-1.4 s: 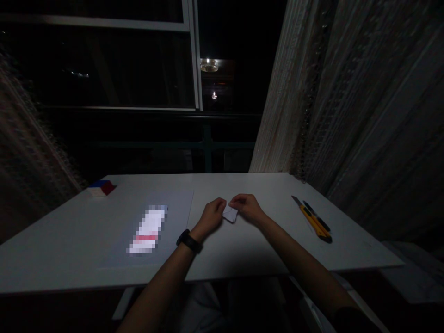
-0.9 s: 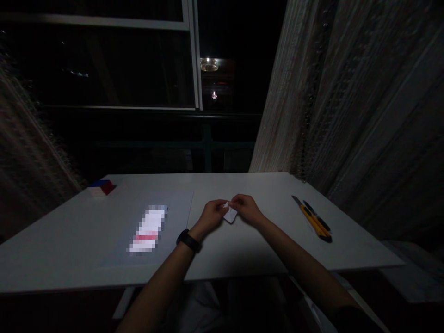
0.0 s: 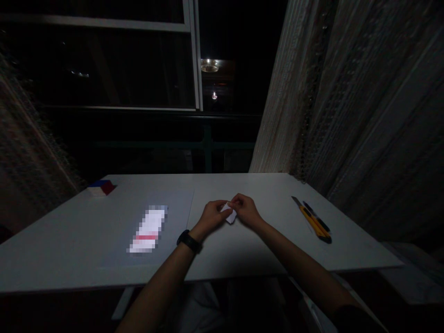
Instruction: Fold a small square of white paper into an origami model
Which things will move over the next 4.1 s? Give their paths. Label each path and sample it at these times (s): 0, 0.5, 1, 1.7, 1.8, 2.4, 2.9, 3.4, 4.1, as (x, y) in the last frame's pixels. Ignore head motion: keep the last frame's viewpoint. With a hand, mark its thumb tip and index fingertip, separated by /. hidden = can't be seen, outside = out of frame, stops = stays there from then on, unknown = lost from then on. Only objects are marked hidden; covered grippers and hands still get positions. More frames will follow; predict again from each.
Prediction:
left hand: (232, 211)/(233, 205) (233, 213)/(230, 206) (231, 211)/(228, 203) (229, 204)/(228, 207) (229, 204)/(228, 209) (230, 205)/(230, 212) (230, 205)/(228, 211) (226, 199)/(224, 209) (225, 202)/(223, 207)
right hand: (229, 204)/(232, 206) (229, 206)/(232, 208) (227, 206)/(228, 204) (229, 206)/(231, 209) (229, 207)/(230, 209) (227, 215)/(234, 216) (229, 213)/(233, 215) (229, 205)/(230, 198) (230, 216)/(226, 206)

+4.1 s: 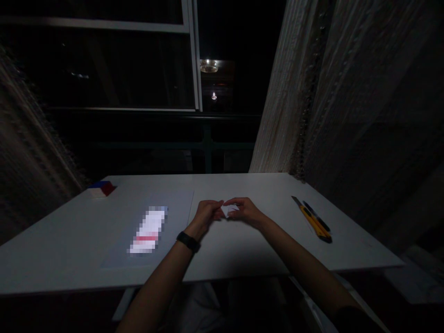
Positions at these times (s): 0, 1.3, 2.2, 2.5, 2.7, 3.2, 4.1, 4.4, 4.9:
right hand: (230, 217)/(226, 206) (227, 216)/(222, 209) (227, 221)/(226, 215) (227, 219)/(225, 213) (226, 219)/(224, 213) (226, 219)/(227, 215) (226, 218)/(225, 210) (227, 213)/(226, 210) (227, 210)/(229, 208)

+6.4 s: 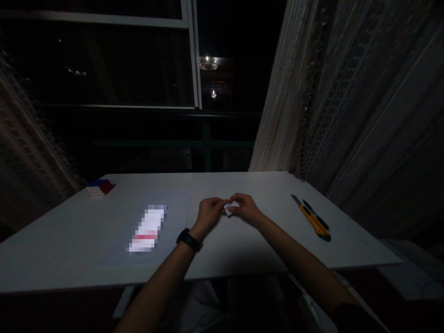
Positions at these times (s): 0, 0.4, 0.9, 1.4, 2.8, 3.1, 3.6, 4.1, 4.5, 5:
small folded white paper: (230, 207) (231, 206) (232, 207) (231, 196) (230, 198) (230, 198) (230, 201) stops
left hand: (227, 201)/(227, 205) (227, 201)/(226, 203) (228, 203)/(228, 207) (225, 198)/(225, 202) (230, 204)/(232, 210) (231, 207)/(230, 213) (233, 212)/(227, 216) stops

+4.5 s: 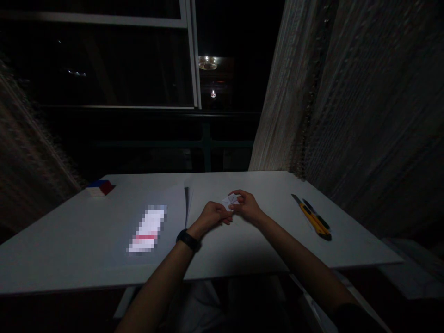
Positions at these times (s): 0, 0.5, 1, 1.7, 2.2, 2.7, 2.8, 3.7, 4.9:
small folded white paper: (230, 201) (232, 202) (232, 196) (232, 204) (232, 204) (233, 207) (233, 208) (232, 212) (228, 211)
left hand: (234, 213)/(229, 218) (233, 212)/(229, 217) (224, 200)/(225, 207) (228, 204)/(226, 211) (228, 203)/(227, 211) (230, 206)/(234, 204) (231, 207)/(234, 202) (228, 208)/(231, 206) (225, 203)/(224, 208)
right hand: (229, 209)/(230, 197) (231, 209)/(230, 196) (228, 202)/(230, 191) (228, 212)/(226, 197) (228, 213)/(226, 196) (227, 218)/(225, 201) (227, 219)/(225, 202) (228, 220)/(223, 204) (229, 205)/(230, 200)

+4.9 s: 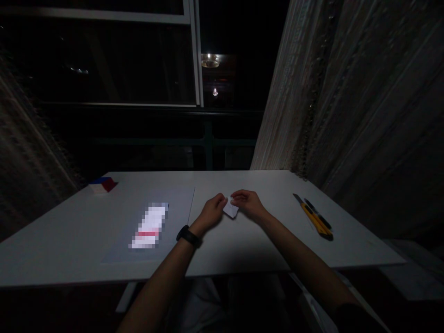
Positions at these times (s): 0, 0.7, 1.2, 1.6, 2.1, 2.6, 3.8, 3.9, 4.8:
left hand: (227, 201)/(226, 207) (228, 199)/(227, 208) (231, 202)/(228, 207) (232, 202)/(230, 209) (233, 204)/(229, 210) (232, 208)/(229, 211) (233, 210)/(226, 212) (232, 209)/(227, 212) (230, 205)/(231, 210)
right hand: (231, 203)/(232, 199) (230, 202)/(232, 202) (230, 200)/(231, 199) (231, 202)/(233, 201) (230, 202)/(234, 203) (230, 203)/(235, 203) (229, 206)/(232, 199) (229, 206)/(232, 199) (230, 215)/(228, 201)

